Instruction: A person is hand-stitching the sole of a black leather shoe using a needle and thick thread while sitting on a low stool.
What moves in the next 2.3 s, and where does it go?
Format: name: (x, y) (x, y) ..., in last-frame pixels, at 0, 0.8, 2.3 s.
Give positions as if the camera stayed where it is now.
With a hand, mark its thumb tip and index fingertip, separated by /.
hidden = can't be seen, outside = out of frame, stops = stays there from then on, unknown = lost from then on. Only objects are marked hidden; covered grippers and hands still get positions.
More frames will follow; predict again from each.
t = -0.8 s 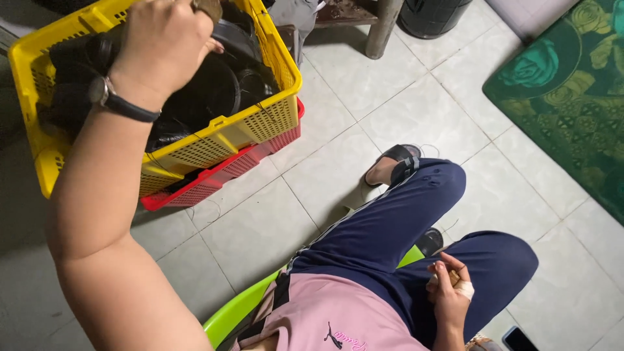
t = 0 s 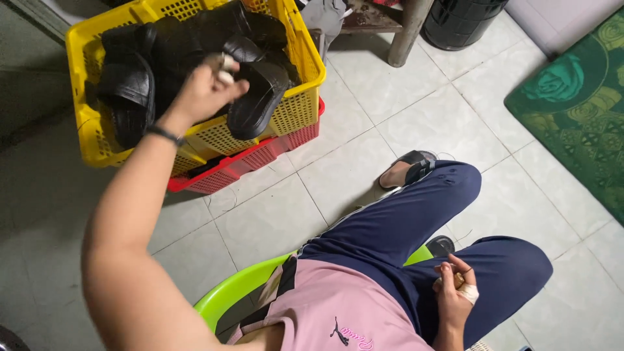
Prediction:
black leather sandal: (256, 96) outside (486, 257)
wooden-handled stitching awl: (456, 280) (484, 296) (512, 301)
left hand: (246, 86)/(238, 72) (520, 115)/(586, 103) (469, 280)/(508, 264)
right hand: (446, 264)/(450, 258) (481, 276)/(483, 268) (493, 282)/(498, 283)

